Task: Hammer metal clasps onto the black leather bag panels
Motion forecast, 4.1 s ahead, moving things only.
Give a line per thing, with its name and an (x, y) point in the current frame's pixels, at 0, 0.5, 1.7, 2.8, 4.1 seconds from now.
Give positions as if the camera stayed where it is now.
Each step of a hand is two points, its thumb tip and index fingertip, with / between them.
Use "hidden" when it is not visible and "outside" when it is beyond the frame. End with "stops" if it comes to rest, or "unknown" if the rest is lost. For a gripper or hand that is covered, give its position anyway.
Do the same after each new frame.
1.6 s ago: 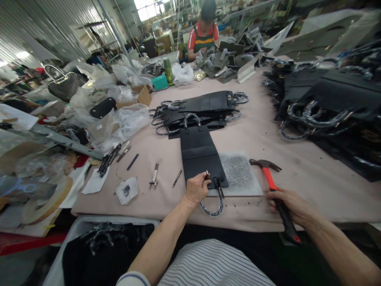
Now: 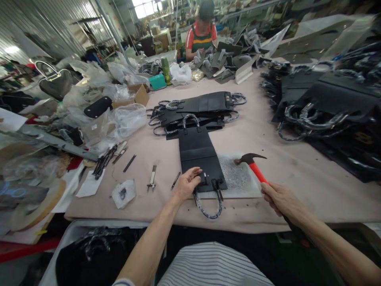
flat dark metal punch: (201, 176) (205, 176) (163, 170) (168, 176) (168, 176)
thin round metal punch: (176, 180) (176, 180) (176, 180) (193, 172) (203, 178)
left hand: (201, 178)/(201, 170) (210, 185)/(212, 179) (166, 174)/(166, 177) (197, 173)/(194, 171) (204, 180)/(207, 180)
right hand: (261, 182)/(265, 194) (218, 188)/(214, 181) (213, 189)/(211, 180) (212, 189)/(210, 180) (260, 188)/(264, 186)

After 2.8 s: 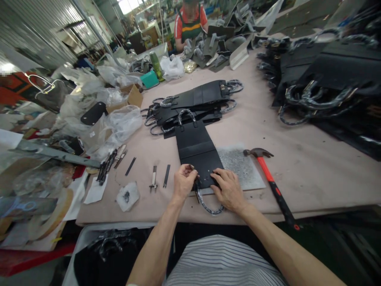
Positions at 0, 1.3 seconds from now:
thin round metal punch: (192, 169) (202, 174)
left hand: (196, 170)/(193, 168) (203, 176)/(206, 176)
right hand: (213, 185)/(210, 176) (262, 178)/(267, 175)

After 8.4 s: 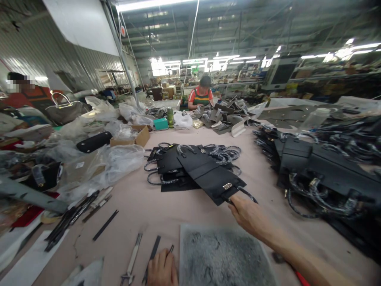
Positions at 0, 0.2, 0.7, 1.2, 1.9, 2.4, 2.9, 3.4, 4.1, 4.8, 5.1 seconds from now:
black leather bag panel with metal clasp: (208, 175) (208, 191) (211, 247) (208, 238) (206, 235) stops
thin round metal punch: (170, 251) (168, 249) (170, 251) (170, 252) (167, 251) (167, 258) stops
silver two-pronged punch tool: (133, 258) (133, 258) (133, 258) (133, 258) (133, 258) (134, 259) (153, 260) (167, 282) outside outside outside
left hand: (167, 261)/(173, 256) (169, 260)/(172, 257) (170, 262)/(173, 260) (168, 263)/(172, 259) (165, 254)/(165, 249) (136, 273)/(133, 271) (159, 270)/(153, 262) outside/(172, 283) outside outside outside
right hand: (231, 204)/(231, 206) (237, 242)/(234, 244) outside outside outside/(220, 280) outside/(220, 277) stops

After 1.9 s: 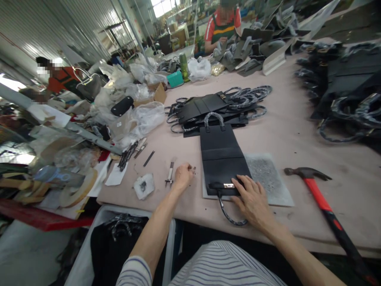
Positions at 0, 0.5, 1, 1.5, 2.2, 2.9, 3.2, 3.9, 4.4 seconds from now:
silver two-pronged punch tool: (170, 174) (171, 174) (183, 169) (194, 181) (197, 182) (199, 186) (199, 187) (202, 187) (205, 185)
left hand: (191, 171)/(191, 169) (173, 180)/(171, 178) (187, 173)/(183, 171) (199, 185)/(197, 181) (207, 184)/(204, 183) (208, 187)/(206, 184) (207, 187)/(206, 185) (209, 187)/(208, 184) (211, 185)/(211, 184)

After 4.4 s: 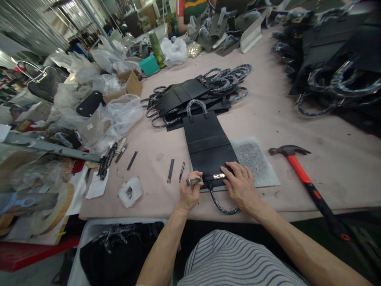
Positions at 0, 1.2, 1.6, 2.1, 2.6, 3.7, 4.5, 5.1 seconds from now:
red and black claw hammer: (306, 180) hidden (256, 194) (304, 199) (297, 171) (311, 180) stops
silver two-pronged punch tool: (194, 182) (201, 176) (202, 177) (201, 175) (201, 177) (184, 169) (221, 167) (225, 171)
left hand: (200, 181)/(200, 180) (203, 182)/(205, 179) (203, 182)/(206, 180) (203, 182)/(206, 178) (203, 182)/(206, 179) (197, 174)/(198, 172) (231, 171)/(230, 168) (234, 173)/(234, 170)

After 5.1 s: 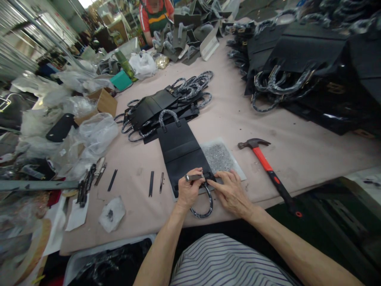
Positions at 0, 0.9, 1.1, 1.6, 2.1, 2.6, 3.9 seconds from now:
silver two-pronged punch tool: (195, 177) (191, 176) (192, 175) (196, 177) (194, 179) (198, 176) (203, 172)
right hand: (219, 189)/(208, 182) (221, 186)/(206, 181) (222, 187)/(207, 181) (222, 188)/(207, 181) (222, 182)/(212, 179) (219, 179)/(211, 179) (262, 170)/(264, 170)

